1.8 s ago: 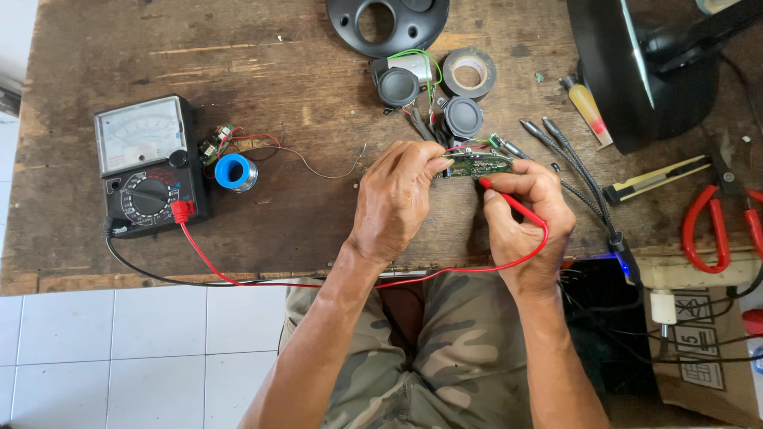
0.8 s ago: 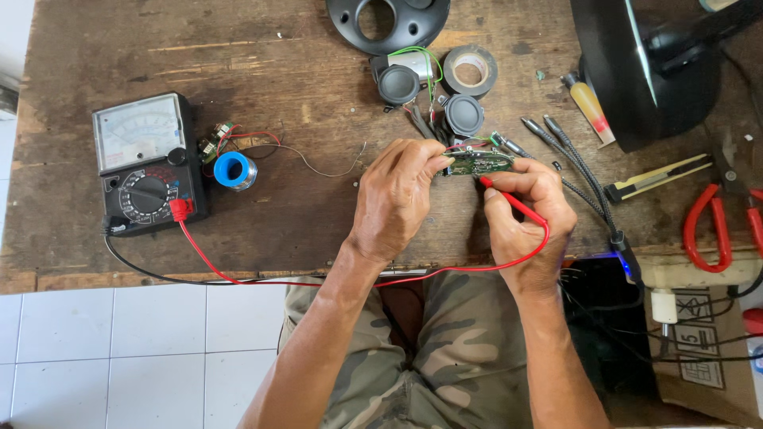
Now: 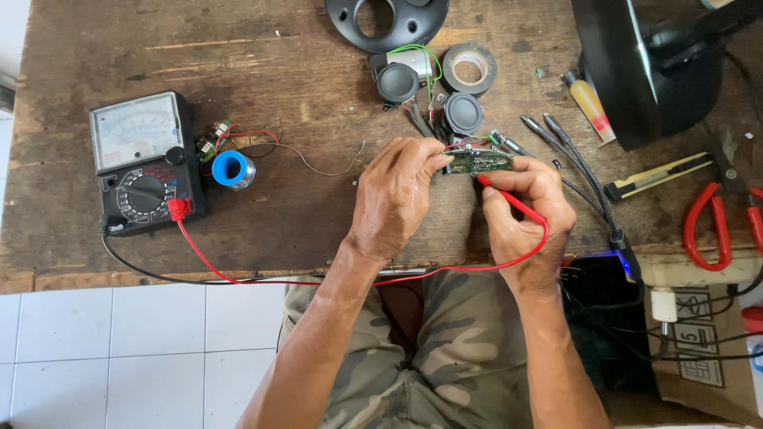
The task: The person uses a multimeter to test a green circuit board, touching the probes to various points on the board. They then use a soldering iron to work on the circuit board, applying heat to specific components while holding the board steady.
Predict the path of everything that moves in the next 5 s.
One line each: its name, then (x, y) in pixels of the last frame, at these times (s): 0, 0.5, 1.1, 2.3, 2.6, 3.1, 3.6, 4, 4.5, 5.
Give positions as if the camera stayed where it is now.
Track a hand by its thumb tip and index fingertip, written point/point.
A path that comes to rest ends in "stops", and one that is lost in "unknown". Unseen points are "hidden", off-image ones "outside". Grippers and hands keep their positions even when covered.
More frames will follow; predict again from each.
green circuit board: (477, 161) (478, 162) (458, 166) (456, 165) (455, 165) (462, 179) (459, 182) (463, 173) (475, 165) (471, 170)
red multimeter probe: (509, 197) (515, 201) (521, 185) (520, 183) (520, 182) (528, 189) (524, 190) stops
left hand: (448, 155)/(442, 153) (447, 156)/(443, 153) (438, 167)/(427, 141) (407, 168)/(413, 162) (432, 173)/(426, 146) (445, 191)/(432, 179) (447, 191)/(435, 170) (434, 174)/(440, 154) (452, 173)/(471, 153) (434, 166)/(438, 159)
right hand: (491, 189)/(494, 182) (497, 187)/(499, 184) (500, 170)/(498, 152) (501, 166)/(496, 151) (501, 165)/(495, 150) (514, 190)/(506, 155) (507, 187)/(501, 158) (504, 181)/(501, 155) (506, 175)/(502, 152) (506, 174)/(503, 152)

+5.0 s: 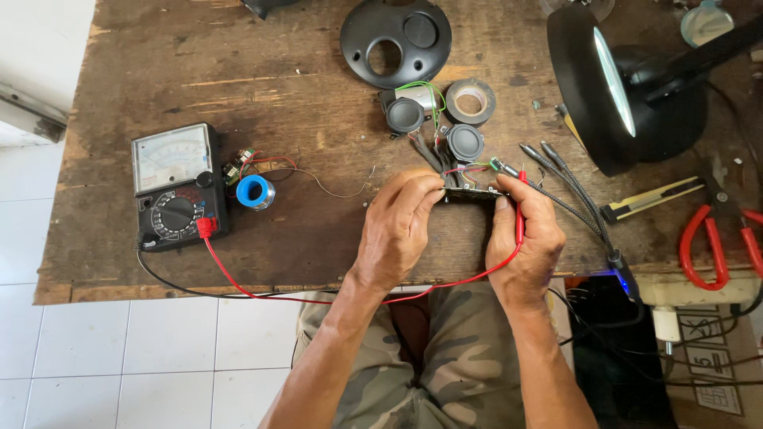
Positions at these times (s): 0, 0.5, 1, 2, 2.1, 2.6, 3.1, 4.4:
green circuit board: (472, 193) (472, 190) (471, 187) (470, 183) stops
red multimeter probe: (520, 209) (537, 214) (530, 224) (509, 226) (509, 226) (510, 220) (513, 220) (518, 219)
left hand: (438, 190)/(441, 183) (438, 182)/(443, 182) (439, 178)/(444, 176) (440, 170)/(443, 164) (440, 169)/(443, 162) (440, 162)/(444, 155) stops
right hand: (505, 197)/(501, 177) (528, 198)/(529, 167) (517, 209)/(524, 208) (494, 214)/(498, 213) (495, 214)/(499, 212) (498, 209)/(499, 206) (500, 208)/(503, 206) (505, 206)/(508, 205)

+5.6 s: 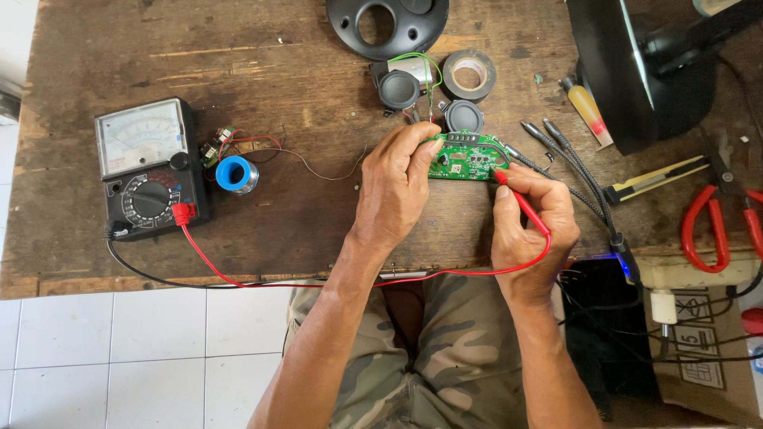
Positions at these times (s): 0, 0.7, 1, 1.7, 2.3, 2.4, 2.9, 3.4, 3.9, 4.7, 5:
green circuit board: (466, 156) (467, 157) (467, 156) (467, 157) (466, 157) (466, 157) (467, 156) (466, 157) (467, 160) (455, 192) (440, 193)
red multimeter probe: (521, 201) (517, 203) (512, 204) (506, 206) (506, 206) (506, 206) (514, 208) (479, 247) (483, 247) (499, 229) (491, 226)
left hand: (437, 139)/(440, 127) (437, 140)/(440, 128) (436, 140)/(440, 128) (436, 140)/(440, 128) (437, 139)/(440, 127) (437, 139)/(440, 127) (436, 140)/(440, 128) (436, 138)/(440, 126) (436, 143)/(439, 132) (458, 217)/(441, 213) (457, 216)/(427, 177)
right hand: (506, 186)/(510, 184) (501, 189)/(504, 188) (498, 193)/(501, 190) (492, 198)/(493, 193) (491, 197)/(493, 192) (491, 197)/(493, 193) (497, 192)/(497, 189) (459, 210)/(469, 181) (463, 208)/(470, 185) (471, 194)/(475, 168) (467, 190)/(470, 171)

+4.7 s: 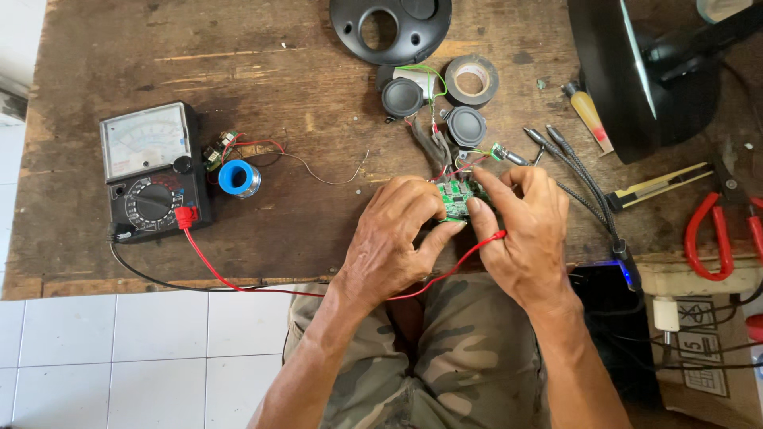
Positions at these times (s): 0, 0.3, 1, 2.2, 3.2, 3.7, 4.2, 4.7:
green circuit board: (455, 198) (440, 198) (460, 198) (463, 174) stops
red multimeter probe: (500, 235) (492, 231) (558, 250) (550, 225) (516, 209) (505, 209) (499, 211) (495, 212)
left hand: (458, 222)/(442, 219) (457, 222)/(428, 183) (461, 222)/(428, 154) (447, 202)/(437, 147) (444, 198)/(439, 144) (445, 197)/(440, 143) (449, 201)/(441, 145) (449, 203)/(439, 147)
right hand: (472, 199)/(475, 174) (467, 196)/(471, 177) (558, 204)/(533, 172) (544, 188)/(526, 193) (494, 193)/(499, 187) (485, 199)/(491, 190) (478, 200)/(481, 194) (476, 202)/(477, 194)

